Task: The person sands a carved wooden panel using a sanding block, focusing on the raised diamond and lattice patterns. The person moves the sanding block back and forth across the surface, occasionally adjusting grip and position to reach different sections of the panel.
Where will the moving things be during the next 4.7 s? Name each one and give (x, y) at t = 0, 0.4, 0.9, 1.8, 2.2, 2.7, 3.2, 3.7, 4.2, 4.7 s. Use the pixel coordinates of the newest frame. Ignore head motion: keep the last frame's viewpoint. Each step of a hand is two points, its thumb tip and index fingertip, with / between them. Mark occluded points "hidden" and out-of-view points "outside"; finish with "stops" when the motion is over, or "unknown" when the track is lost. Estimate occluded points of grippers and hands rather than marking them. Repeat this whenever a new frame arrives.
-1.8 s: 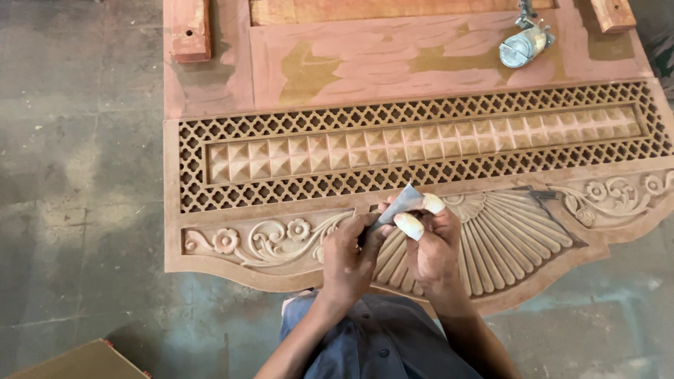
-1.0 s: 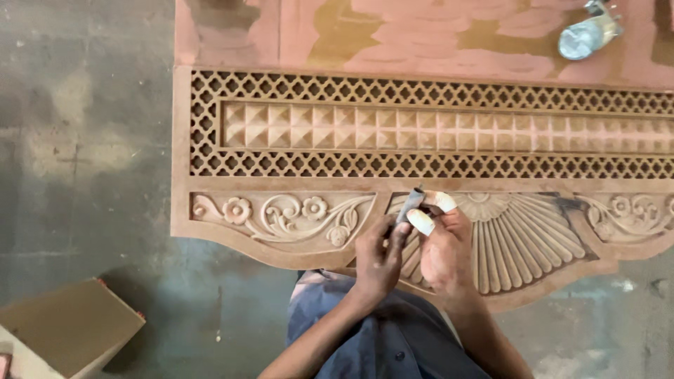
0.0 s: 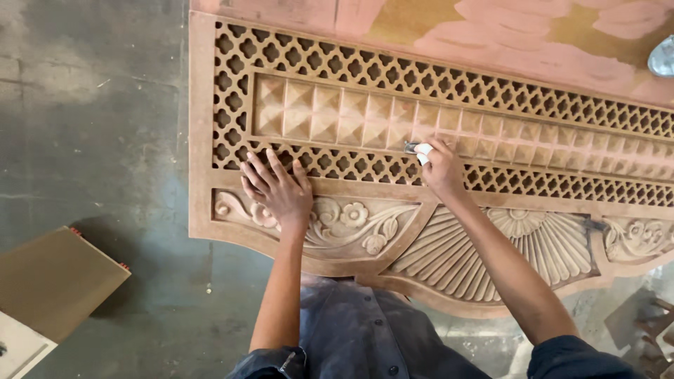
folded gray sandpaper: (414, 147) (413, 147) (414, 148) (300, 138) (298, 136) (278, 133) (343, 138) (412, 154) stops
left hand: (294, 163)/(266, 151) (296, 162)/(268, 149) (294, 158)/(265, 145) (298, 168)/(274, 153) (301, 170)/(278, 151) (304, 171)/(281, 152) (280, 163)/(257, 148) (322, 170)/(315, 145) (313, 166)/(307, 147) (314, 165)/(308, 147)
right hand: (425, 155)/(417, 146) (426, 155)/(417, 145) (422, 166)/(419, 154) (319, 146)/(309, 140) (301, 144)/(292, 144) (302, 135)/(296, 130) (351, 148)/(340, 136) (406, 156)/(394, 152) (409, 168)/(398, 158) (420, 165)/(411, 160)

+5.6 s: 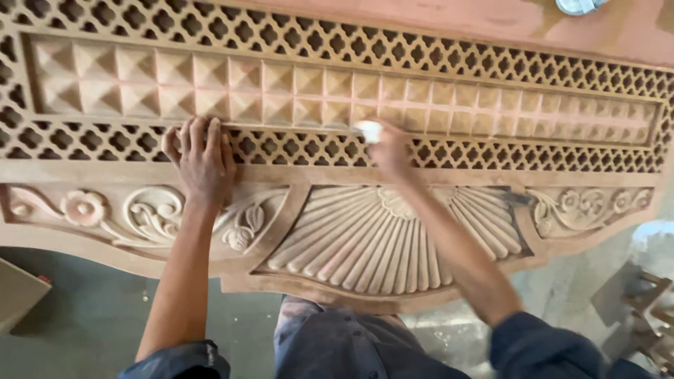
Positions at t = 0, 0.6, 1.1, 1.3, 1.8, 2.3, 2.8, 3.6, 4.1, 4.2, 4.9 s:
folded gray sandpaper: (359, 128) (335, 127) (400, 128) (291, 129) (365, 132) (458, 132) (451, 131) (524, 141) (503, 136) (544, 139) (527, 139)
left hand: (228, 137)/(221, 117) (293, 152)/(284, 126) (285, 152)/(285, 124) (286, 145)/(279, 122) (284, 148)/(278, 127) (289, 151)/(285, 126) (357, 151)/(360, 124) (382, 138)/(381, 121) (380, 133)/(377, 123) (377, 135)/(374, 125) (363, 131)/(360, 125)
right hand: (373, 137)/(363, 124) (354, 139)/(346, 125) (394, 133)/(382, 123) (331, 135)/(321, 128) (373, 140)/(367, 130) (446, 132)/(439, 123) (454, 140)/(448, 129) (509, 146)/(505, 134) (501, 142)/(498, 130) (535, 143)/(529, 132) (523, 148)/(516, 132)

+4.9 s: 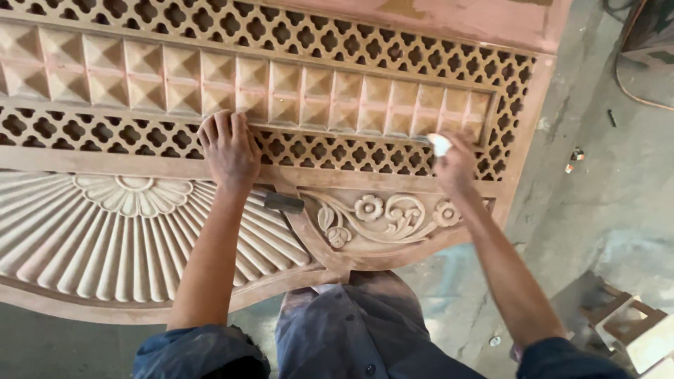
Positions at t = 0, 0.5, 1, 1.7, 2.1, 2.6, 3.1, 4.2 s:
folded gray sandpaper: (425, 140) (449, 136) (438, 128) (416, 195) (362, 137) (398, 142) (424, 141) (396, 137)
left hand: (241, 124)/(238, 117) (236, 130)/(232, 124) (231, 130)/(228, 125) (427, 184)/(429, 174) (382, 156)/(394, 148) (417, 157)/(431, 151) (437, 154)/(454, 147) (407, 151)/(430, 143)
right hand: (422, 149)/(414, 132) (452, 142)/(443, 129) (442, 135)/(437, 125) (436, 176)/(429, 151) (458, 173)/(476, 167) (462, 165)/(479, 159) (455, 165)/(474, 158) (461, 156)/(479, 151)

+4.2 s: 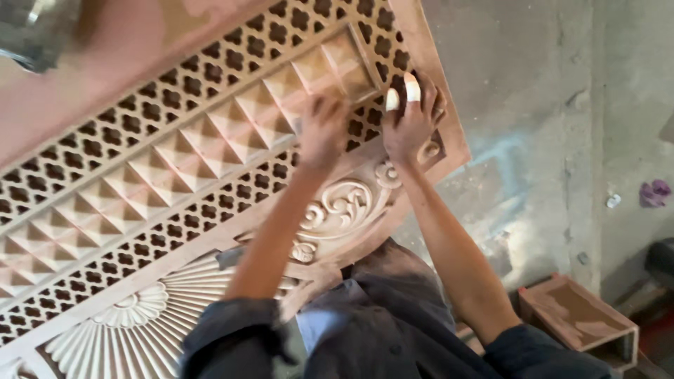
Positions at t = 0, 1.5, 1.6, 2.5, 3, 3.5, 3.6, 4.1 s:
folded gray sandpaper: (307, 119) (241, 137) (190, 167) (66, 230) outside (134, 204) (128, 219) (48, 224)
left hand: (330, 123)/(346, 101) (278, 146)/(264, 121) (228, 173)/(214, 151) (129, 236)/(101, 213) outside (141, 220)/(134, 207) (117, 221)/(117, 209) (53, 287)/(38, 300)
right hand: (382, 96)/(397, 78) (372, 77)/(389, 57) (375, 75)/(389, 55) (284, 128)/(298, 102) (278, 132)/(284, 104) (232, 136)/(238, 114) (197, 159)/(195, 139) (86, 228)/(48, 229)

